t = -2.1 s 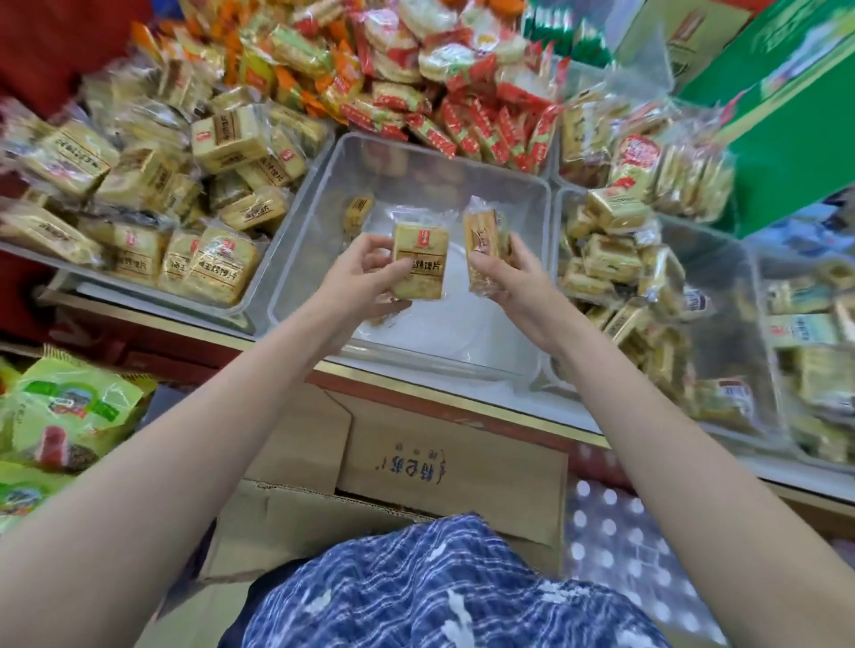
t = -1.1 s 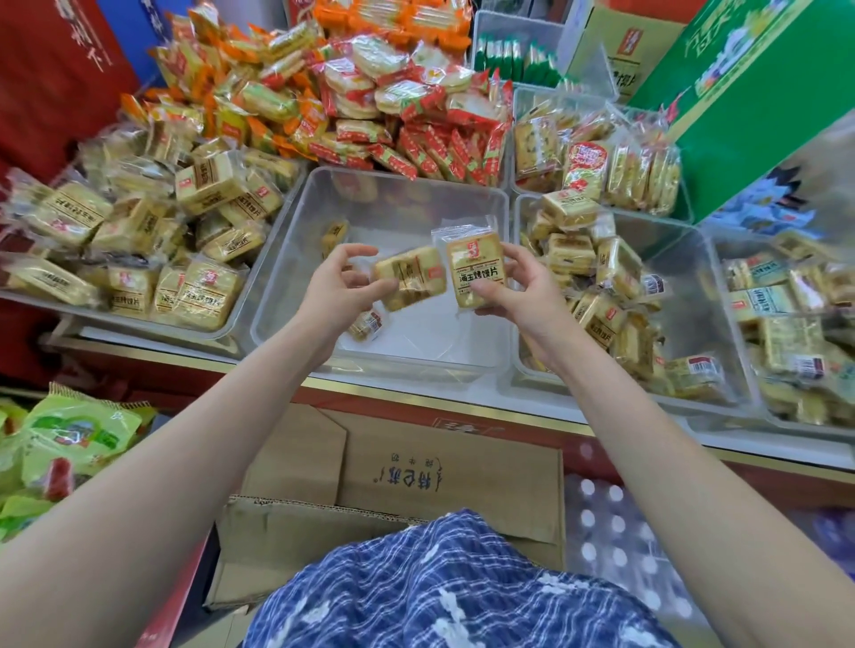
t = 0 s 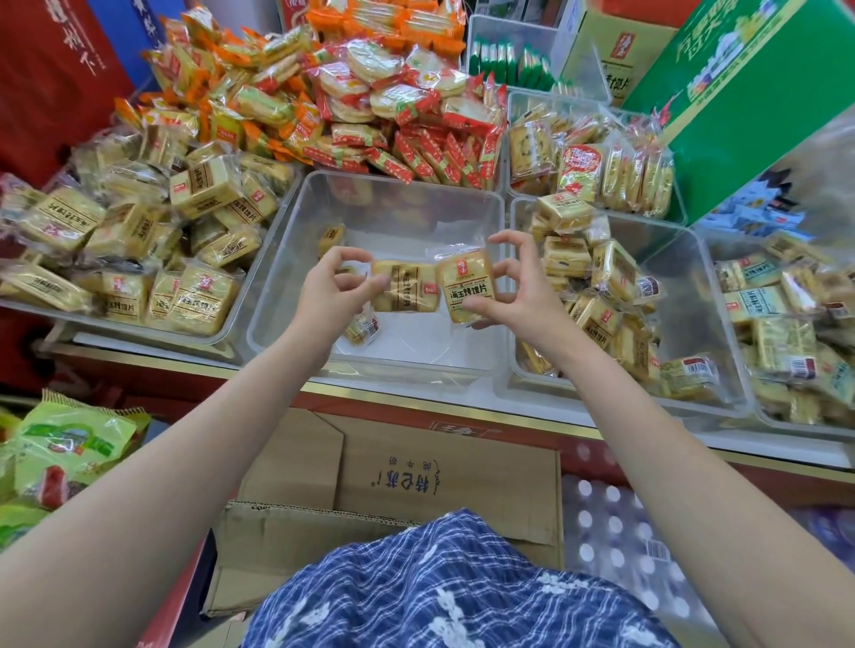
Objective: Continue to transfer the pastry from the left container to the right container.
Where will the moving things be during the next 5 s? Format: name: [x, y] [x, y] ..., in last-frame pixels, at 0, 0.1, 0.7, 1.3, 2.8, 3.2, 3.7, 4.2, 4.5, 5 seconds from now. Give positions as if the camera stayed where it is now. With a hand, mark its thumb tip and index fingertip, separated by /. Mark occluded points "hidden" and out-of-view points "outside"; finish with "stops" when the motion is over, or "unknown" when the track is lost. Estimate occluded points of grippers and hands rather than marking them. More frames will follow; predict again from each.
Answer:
wrapped yellow pastry: [405, 286] [403, 273] [417, 265] [443, 269] [574, 303] [612, 313] [653, 324] [675, 343] stops
wrapped yellow pastry: [468, 285] [476, 268] [505, 262] [557, 272] hidden hidden hidden hidden hidden hidden
wrapped yellow pastry: [361, 326] [361, 326] [361, 326] [361, 326] [361, 326] [361, 326] [361, 326] [361, 326] [346, 316] [378, 276]
left hand: [388, 275]/[374, 261] [378, 263]/[367, 259] [392, 270]/[384, 254] [427, 269]/[418, 262] [572, 331]/[566, 303] [615, 332]/[619, 334] [491, 310]/[502, 298] [279, 303]/[292, 291] [269, 320]/[289, 304] [358, 283]/[361, 257]
right hand: [462, 298]/[488, 248] [474, 278]/[503, 257] [520, 286]/[534, 278] [574, 297]/[579, 284] [634, 339]/[635, 336] [676, 318]/[679, 334] [684, 347]/[683, 337] [370, 313]/[381, 309] [344, 337]/[365, 308] [404, 268]/[394, 271]

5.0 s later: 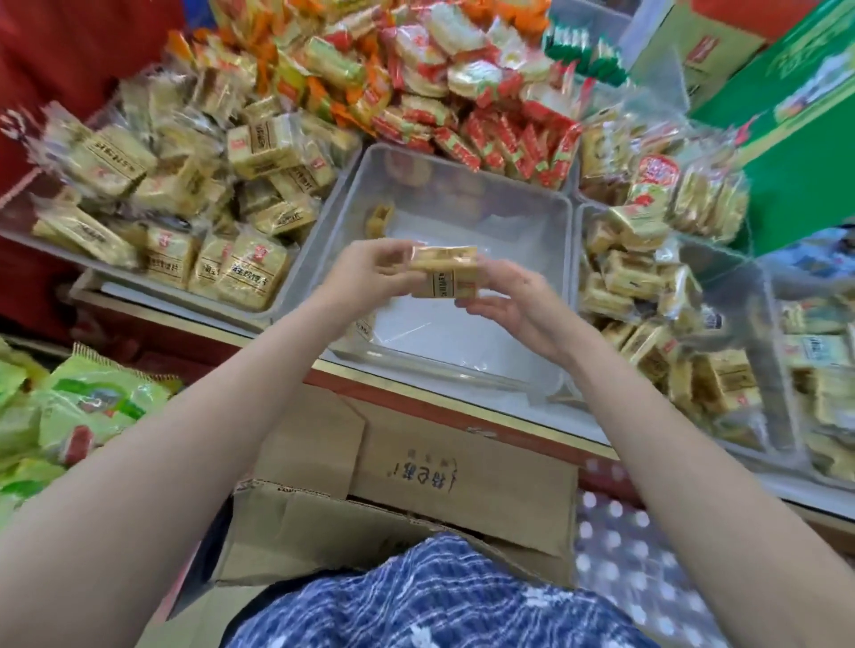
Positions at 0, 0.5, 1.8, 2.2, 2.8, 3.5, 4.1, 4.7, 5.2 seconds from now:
wrapped yellow pastry: [445, 273] [463, 270] [490, 291] [503, 294] [531, 283] [720, 275] hidden hidden hidden
wrapped yellow pastry: [380, 271] [380, 271] [380, 271] [380, 271] [380, 271] [380, 271] [380, 271] [404, 280] [460, 263]
left hand: [424, 278]/[428, 249] [434, 268]/[440, 271] [457, 254]/[473, 273] [465, 259]/[487, 265] [500, 295]/[504, 285] [509, 290]/[515, 279] [325, 288]/[342, 284] [332, 289]/[343, 289] [423, 283]/[421, 271]
right hand: [476, 269]/[462, 269] [501, 281]/[511, 280] [533, 271]/[540, 263] [549, 275]/[550, 268] [568, 304]/[576, 303] [702, 296]/[701, 288] [418, 305]/[424, 296] [396, 307]/[411, 258] [462, 278]/[496, 238]

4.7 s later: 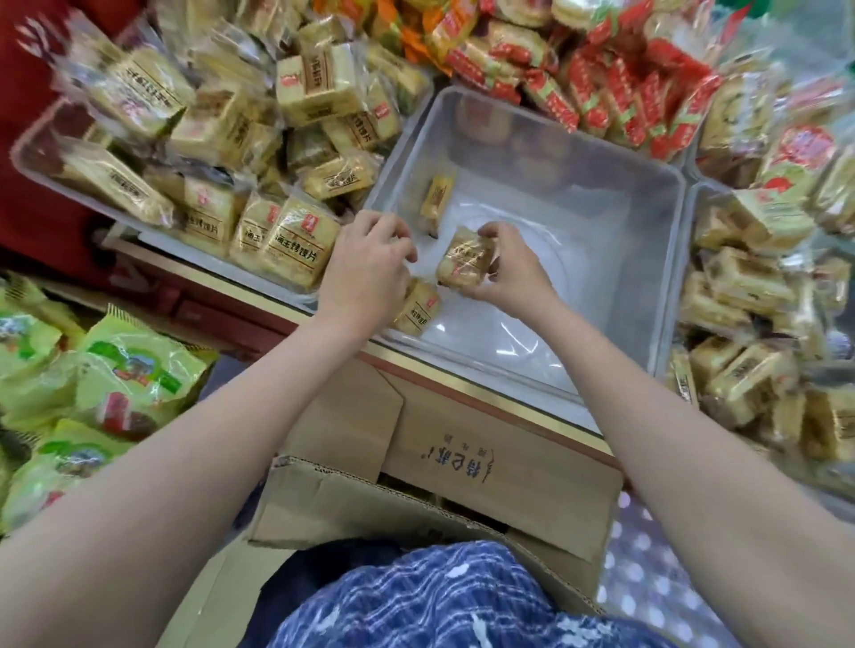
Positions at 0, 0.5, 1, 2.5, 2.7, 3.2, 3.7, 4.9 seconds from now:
wrapped yellow pastry: [466, 259] [551, 258] [526, 294] [562, 278] [575, 283] [818, 262] [815, 278] [815, 278]
wrapped yellow pastry: [417, 307] [417, 307] [417, 307] [417, 307] [417, 307] [417, 307] [417, 307] [558, 251]
left hand: [387, 266]/[399, 267] [502, 278]/[500, 261] [473, 278]/[481, 282] [515, 313]/[523, 313] [533, 325]/[536, 324] [556, 297]/[559, 286] [376, 267]/[387, 249] [521, 258]/[516, 252]
right hand: [455, 290]/[476, 233] [558, 282]/[604, 230] [582, 286]/[589, 268] [627, 315]/[634, 310] [637, 314]/[641, 312] [832, 337]/outside [579, 287]/[585, 272] [601, 254]/[612, 260]

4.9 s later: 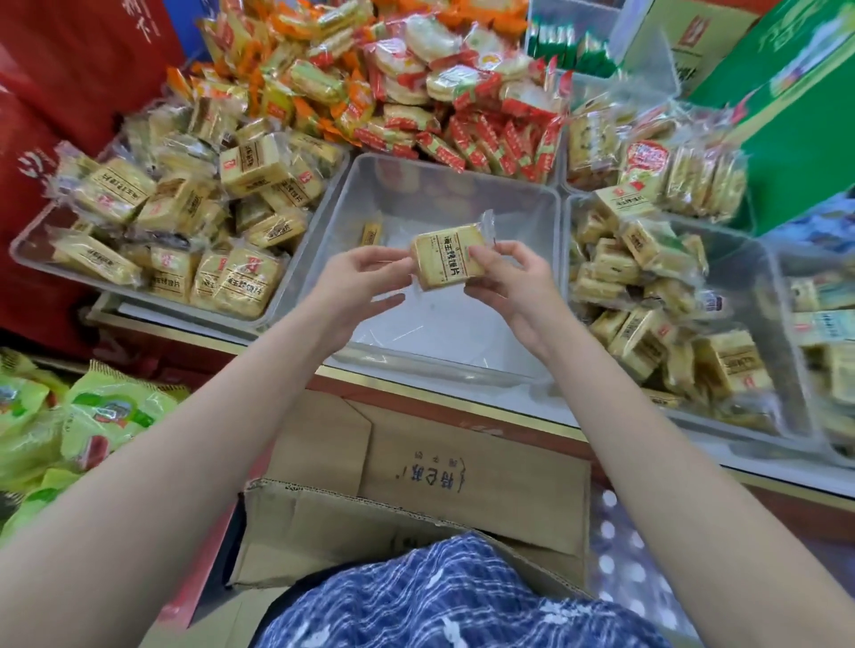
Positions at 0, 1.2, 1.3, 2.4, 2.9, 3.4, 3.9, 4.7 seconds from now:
wrapped yellow pastry: [449, 255] [722, 256] [734, 278] hidden [715, 306] stops
wrapped yellow pastry: [370, 234] [370, 234] [370, 234] [368, 240] [405, 267] [428, 272] [468, 262] [463, 280]
left hand: [412, 261]/[411, 259] [479, 279]/[483, 270] [482, 286]/[491, 278] [311, 282]/[317, 274] [318, 301]/[332, 271] [406, 278]/[424, 273] [432, 279]/[432, 270] [413, 287]/[412, 287]
right hand: [474, 249]/[485, 253] [720, 302]/[735, 295] [720, 319]/[741, 318] [357, 270]/[378, 208] [398, 275]/[427, 246] [478, 275]/[471, 278] [510, 283]/[515, 282] [499, 301]/[517, 301]

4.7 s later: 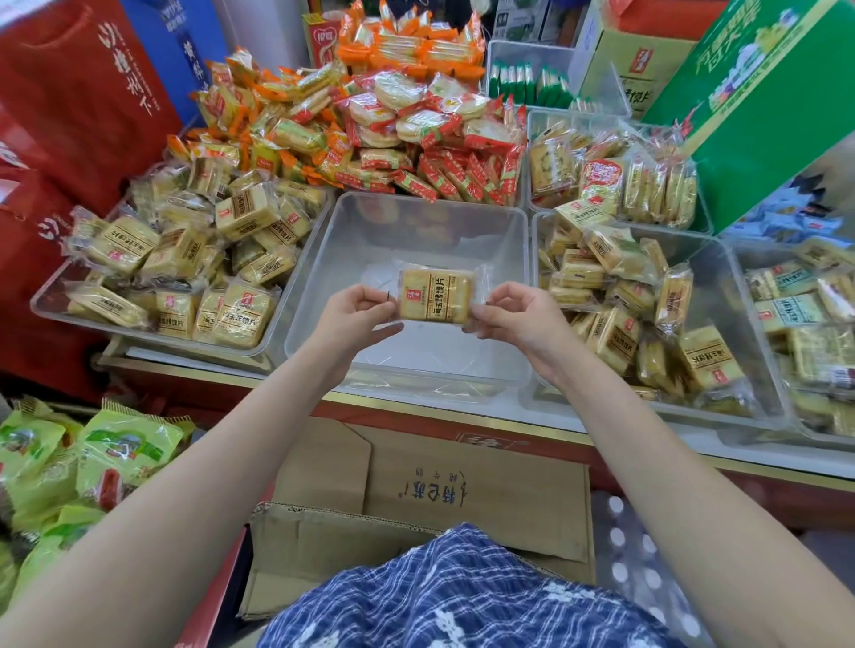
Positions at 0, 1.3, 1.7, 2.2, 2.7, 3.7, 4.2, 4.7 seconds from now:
wrapped yellow pastry: [436, 295] [526, 292] [689, 288] hidden hidden hidden hidden hidden
wrapped yellow pastry: [243, 315] [243, 315] [243, 315] [243, 315] [243, 315] [230, 260] [319, 244] [336, 231]
wrapped yellow pastry: [208, 314] [208, 314] [208, 314] [208, 314] [208, 314] [239, 291] [260, 260] [260, 249]
left hand: [392, 306]/[390, 306] [466, 282]/[473, 272] [477, 306]/[498, 299] [359, 323]/[384, 316] [171, 347]/[183, 319] [210, 283]/[214, 259] [234, 250]/[247, 257] [243, 255]/[252, 256]
right hand: [470, 311]/[485, 310] [551, 298]/[549, 292] [661, 307]/[671, 286] [504, 304]/[502, 283] [228, 321]/[254, 277] [213, 314]/[229, 245] [309, 255]/[327, 215] [324, 254]/[344, 235]

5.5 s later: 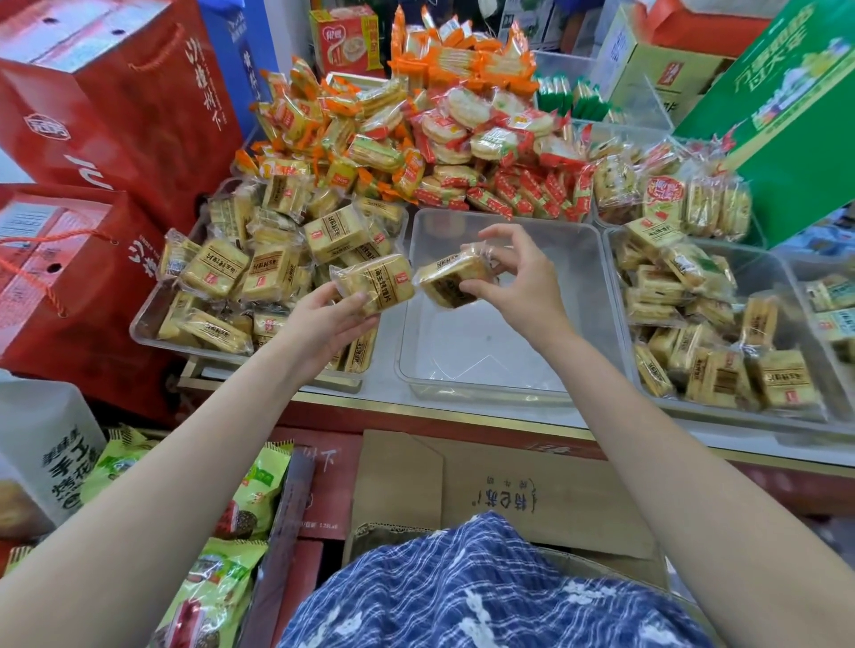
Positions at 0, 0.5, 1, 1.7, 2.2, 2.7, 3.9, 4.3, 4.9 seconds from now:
wrapped yellow pastry: [456, 277] [466, 274] [472, 278] [445, 330] [438, 304] [441, 304] [446, 326] stops
wrapped yellow pastry: [375, 283] [386, 291] [399, 283] [437, 291] [461, 270] [459, 272] hidden hidden [416, 276]
wrapped yellow pastry: [338, 233] [338, 233] [338, 233] [338, 233] [338, 233] [338, 233] [337, 262] [394, 252] [454, 278]
wrapped yellow pastry: hidden hidden hidden hidden hidden hidden [290, 284] [359, 282] [361, 287]
left hand: [365, 295]/[369, 282] [375, 298]/[375, 286] [381, 290]/[386, 272] [414, 283]/[420, 272] [418, 302]/[430, 271] [399, 297]/[408, 281] [290, 296]/[294, 275] [360, 281]/[356, 261] [362, 278]/[352, 248]
right hand: [458, 284]/[479, 240] [489, 276]/[487, 271] [488, 295]/[499, 262] [456, 333]/[444, 272] [452, 318]/[475, 236] [459, 311]/[473, 270] [343, 277]/[354, 242] [393, 278]/[416, 269] [451, 278]/[456, 264]

